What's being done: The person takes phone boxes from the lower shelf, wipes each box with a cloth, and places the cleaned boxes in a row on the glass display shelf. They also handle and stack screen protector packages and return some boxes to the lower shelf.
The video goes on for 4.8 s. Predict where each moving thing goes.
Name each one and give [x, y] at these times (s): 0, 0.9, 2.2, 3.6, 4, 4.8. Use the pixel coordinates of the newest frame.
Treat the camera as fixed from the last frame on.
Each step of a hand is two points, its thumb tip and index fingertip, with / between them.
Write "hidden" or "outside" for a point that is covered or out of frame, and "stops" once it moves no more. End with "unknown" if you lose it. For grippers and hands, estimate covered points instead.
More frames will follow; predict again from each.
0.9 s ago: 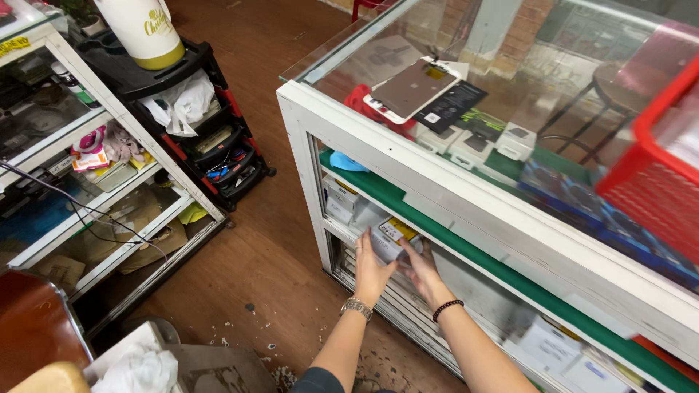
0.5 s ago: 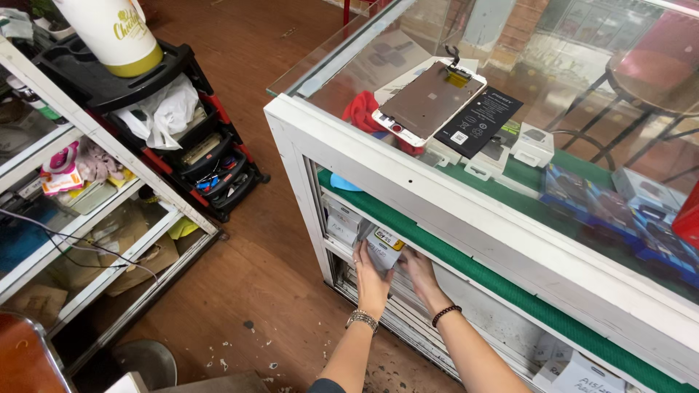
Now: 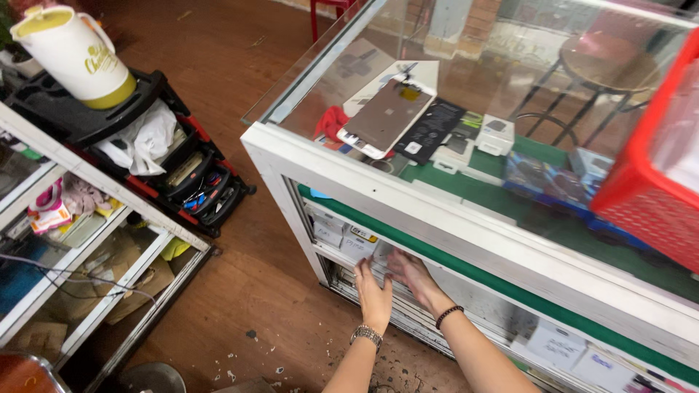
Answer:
left hand: [388, 275]/[369, 254] outside outside outside outside outside
right hand: [394, 248]/[391, 246] outside outside outside outside outside

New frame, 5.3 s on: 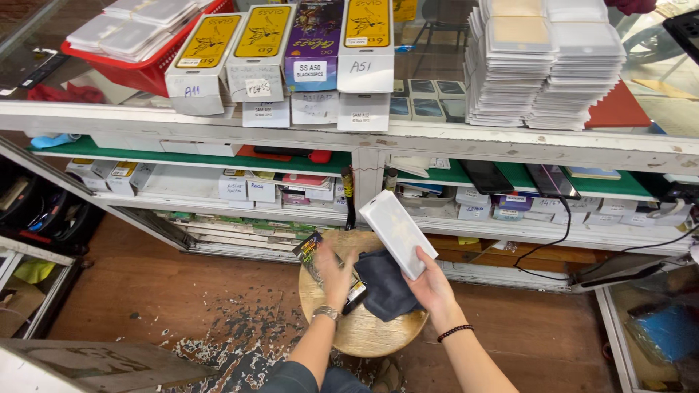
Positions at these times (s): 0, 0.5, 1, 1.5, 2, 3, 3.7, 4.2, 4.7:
stack of white screen protector packets: [396, 234] [371, 242] [372, 236] [374, 236] [378, 230] [388, 241] [396, 254] [390, 241] [356, 237]
left hand: [358, 251]/[327, 236] [371, 242]/[376, 234] [350, 233]/[356, 227] [359, 234]/[362, 223] [348, 223]/[357, 221] [367, 231]/[369, 222] [386, 258]/[386, 232] [378, 218]/[376, 208] [352, 216]/[370, 224]
right hand: [420, 249]/[414, 244] [382, 250]/[390, 225] [403, 237]/[400, 226] [398, 241]/[393, 233] [402, 236]/[397, 227] [397, 247]/[403, 228] [395, 261]/[405, 241] [395, 229]/[399, 216] [358, 252]/[362, 217]

